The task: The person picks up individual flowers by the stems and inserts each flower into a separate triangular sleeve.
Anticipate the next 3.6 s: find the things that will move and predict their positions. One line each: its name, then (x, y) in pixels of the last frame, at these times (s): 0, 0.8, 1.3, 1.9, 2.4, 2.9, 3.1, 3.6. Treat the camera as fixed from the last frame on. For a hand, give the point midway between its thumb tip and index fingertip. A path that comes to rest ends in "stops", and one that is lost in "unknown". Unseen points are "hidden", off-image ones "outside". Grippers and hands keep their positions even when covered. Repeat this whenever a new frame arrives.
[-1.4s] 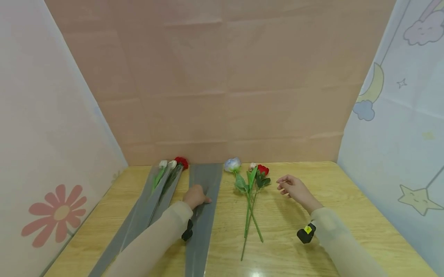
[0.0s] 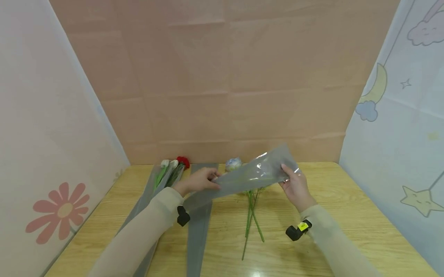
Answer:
translucent gray triangular sleeve: (236, 182) (232, 191) (242, 187) (239, 185) (239, 186) (240, 186) (239, 186) hidden
right hand: (287, 164) (272, 181) (265, 180) (269, 183) (268, 183) (263, 172) (268, 177) unknown

